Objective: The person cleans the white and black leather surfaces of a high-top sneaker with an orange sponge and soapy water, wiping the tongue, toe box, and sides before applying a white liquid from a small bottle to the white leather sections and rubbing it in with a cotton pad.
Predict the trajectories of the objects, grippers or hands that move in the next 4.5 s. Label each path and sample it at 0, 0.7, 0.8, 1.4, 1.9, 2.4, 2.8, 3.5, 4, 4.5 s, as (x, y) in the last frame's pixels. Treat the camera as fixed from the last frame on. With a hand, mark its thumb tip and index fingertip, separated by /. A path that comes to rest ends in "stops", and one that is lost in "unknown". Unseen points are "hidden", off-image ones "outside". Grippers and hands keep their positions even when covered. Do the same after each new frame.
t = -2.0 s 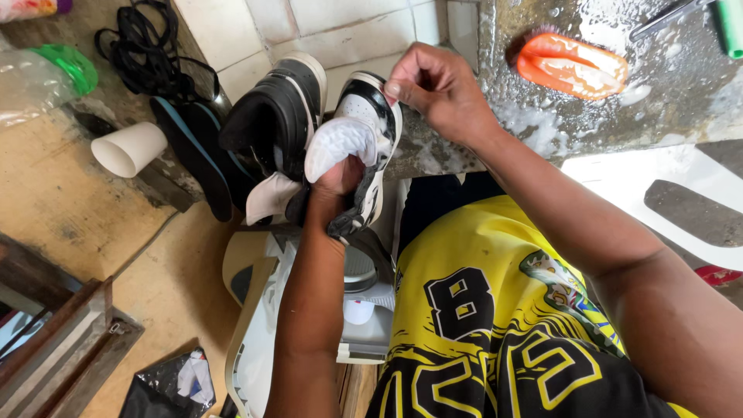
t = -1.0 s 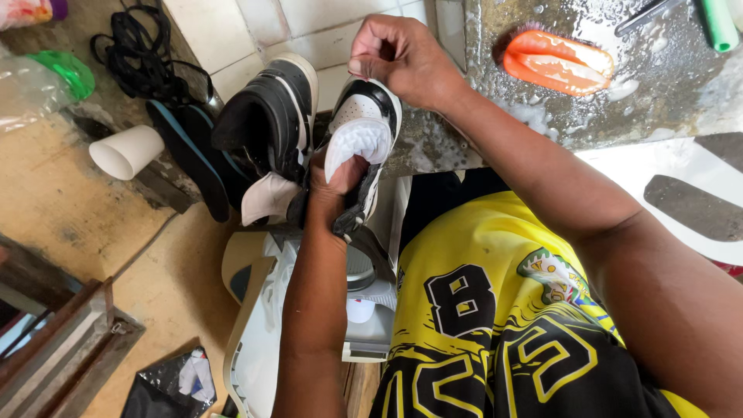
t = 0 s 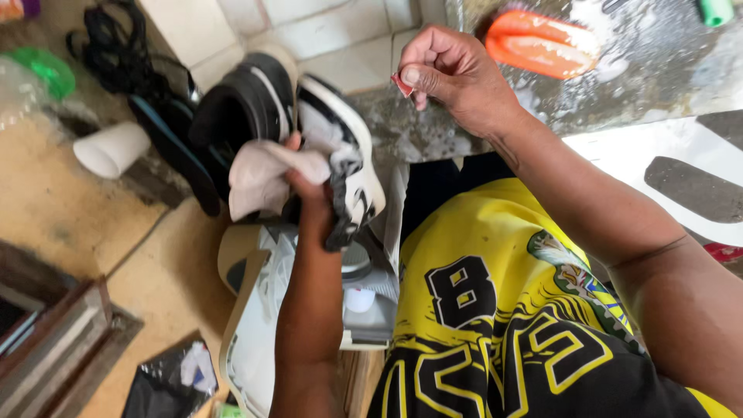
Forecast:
black and white high-top sneaker: (337, 157) (343, 153) (340, 151) (360, 165) (366, 161) (370, 147) stops
small red sponge piece: (402, 84) (365, 117) (339, 92) (363, 74) (428, 111) (409, 95) (404, 91) (414, 83) (397, 85) (406, 87)
left hand: (309, 141)/(332, 126) (309, 128)/(325, 113) (309, 128)/(325, 113) (353, 164)/(365, 152) (405, 188)/(411, 175) (400, 170)/(406, 160) (405, 164)/(411, 153) (406, 157)/(413, 149) (406, 150)/(416, 141) (406, 149)/(412, 137)
right hand: (406, 73)/(409, 77) (362, 108)/(369, 110) (335, 84)/(350, 88) (364, 66)/(370, 66) (426, 101)/(427, 104) (405, 89)/(409, 87) (402, 87)/(404, 85) (411, 77)/(415, 72) (397, 87)/(398, 80) (411, 85)/(408, 82)

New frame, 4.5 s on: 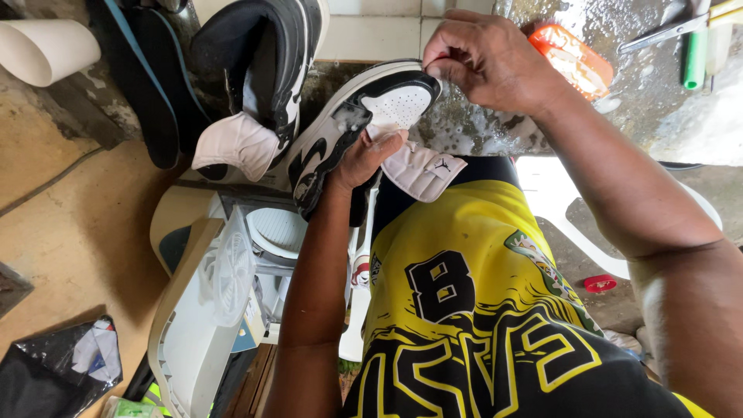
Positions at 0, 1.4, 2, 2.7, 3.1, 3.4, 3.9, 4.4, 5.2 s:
black and white high-top sneaker: (360, 125) (356, 119) (357, 120) (356, 122) (360, 124) (359, 161) (365, 161) (344, 199) (301, 170)
small red sponge piece: (431, 70) (414, 62) (432, 65) (428, 65) (443, 75) (452, 97) (446, 112) (581, 121) outside
left hand: (396, 137)/(403, 126) (395, 134)/(404, 125) (394, 135)/(402, 125) (396, 137)/(403, 124) (403, 150)/(405, 137) (409, 170)/(410, 159) (413, 167)/(410, 148) (306, 188)/(336, 174) (229, 143)/(294, 131)
right hand: (436, 69)/(435, 65) (417, 60)/(426, 58) (434, 68)/(437, 59) (430, 66)/(437, 60) (447, 74)/(450, 70) (445, 95)/(446, 92) (445, 117)/(444, 111) (593, 125)/(594, 121) outside

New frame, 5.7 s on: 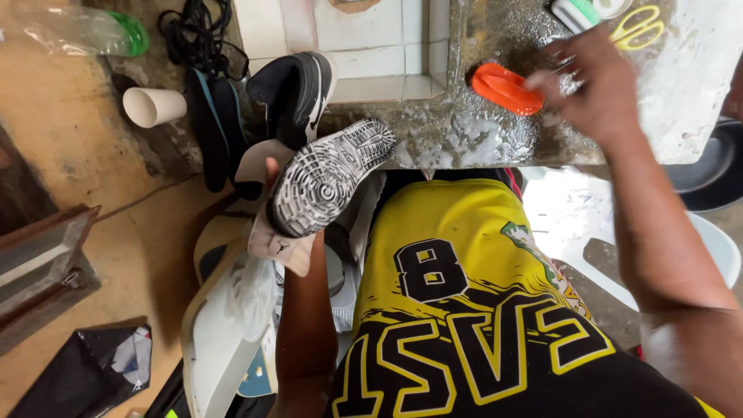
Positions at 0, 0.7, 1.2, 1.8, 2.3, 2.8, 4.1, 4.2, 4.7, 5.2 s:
black and white high-top sneaker: (327, 180) (346, 164) (352, 145) (336, 155) (323, 160) (348, 156) (397, 126) (391, 129) (394, 141) (410, 170)
orange scrub brush: (506, 89) (433, 65) outside (364, 103) (357, 105) (402, 100) (516, 93) (508, 94) (519, 100) (519, 100)
small red sponge piece: (692, 9) outside stops
left hand: (275, 153)/(319, 147) (279, 162)/(324, 147) (281, 159)/(325, 140) (304, 193)/(335, 180) (286, 194)/(311, 157) (312, 194)/(330, 179) (405, 217)/(419, 173) (387, 205)/(414, 171) (379, 153)/(378, 145) (364, 142)/(376, 126)
right hand: (539, 83)/(559, 62) (433, 71)/(449, 57) outside (348, 117)/(352, 108) (347, 97)/(362, 105) (378, 100)/(400, 95) (506, 113)/(530, 79) (500, 115)/(526, 74) (453, 156)/(441, 127) (429, 173)/(442, 157)

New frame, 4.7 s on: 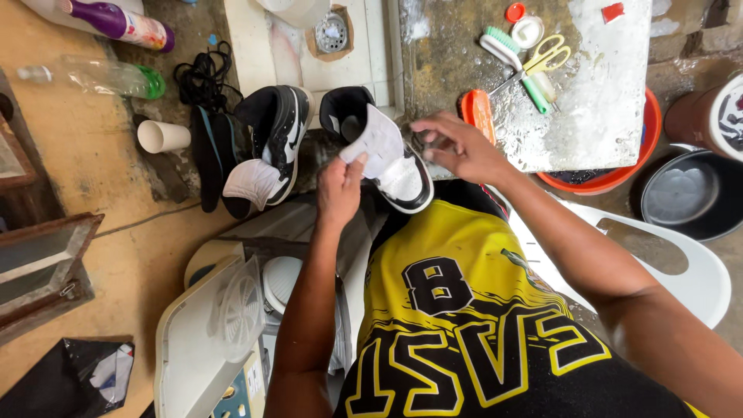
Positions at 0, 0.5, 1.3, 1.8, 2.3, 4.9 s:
black and white high-top sneaker: (377, 149) (384, 159) (399, 186) (402, 172) (402, 171) (409, 166)
left hand: (363, 158)/(364, 153) (343, 134)/(355, 124) (387, 183)/(381, 163) (396, 177)/(382, 156) (398, 177)/(384, 136) (411, 168)/(396, 130)
right hand: (429, 157)/(416, 131) (399, 158)/(411, 145) (414, 174)/(417, 178) (410, 164)/(426, 164) (409, 171)/(391, 125) unknown

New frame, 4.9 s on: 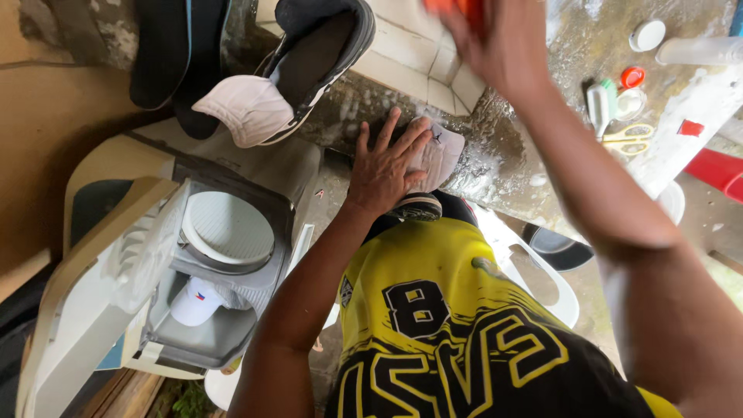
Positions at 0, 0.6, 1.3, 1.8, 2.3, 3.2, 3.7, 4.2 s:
black and white high-top sneaker: (425, 176) (423, 185) (416, 192) (412, 185) (411, 193) (414, 187) (417, 176) (407, 180)
orange scrub brush: hidden (422, 150) (414, 167) (422, 135) (403, 128) (412, 115) (444, 182) (414, 175)
left hand: (424, 178)/(428, 132) (428, 187)/(420, 119) (417, 170)/(425, 118) (422, 185)/(411, 110) (416, 158)/(381, 99) (430, 158)/(379, 99) (427, 145)/(405, 88) (429, 137)/(413, 82)

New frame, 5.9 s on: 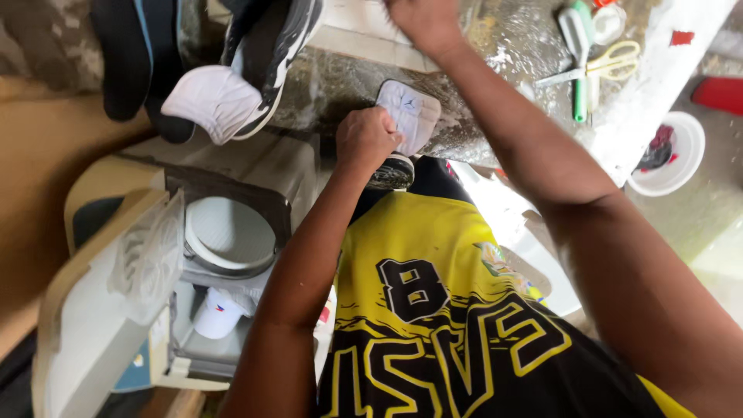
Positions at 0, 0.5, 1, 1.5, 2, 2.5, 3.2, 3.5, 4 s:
black and white high-top sneaker: (402, 137) (411, 145) (411, 141) (414, 161) (409, 156) (411, 152) (408, 153) (403, 144) (392, 151)
orange scrub brush: hidden hidden hidden (390, 90) (400, 86) (422, 82) (425, 146) (437, 123) (392, 134)
left hand: (404, 134)/(390, 131) (412, 128)/(395, 133) (414, 121)/(396, 132) (411, 126)/(401, 127) (412, 133)/(387, 121) (417, 136)/(386, 126) (419, 133)/(384, 118) (414, 113)/(392, 81) (413, 86)/(403, 62)

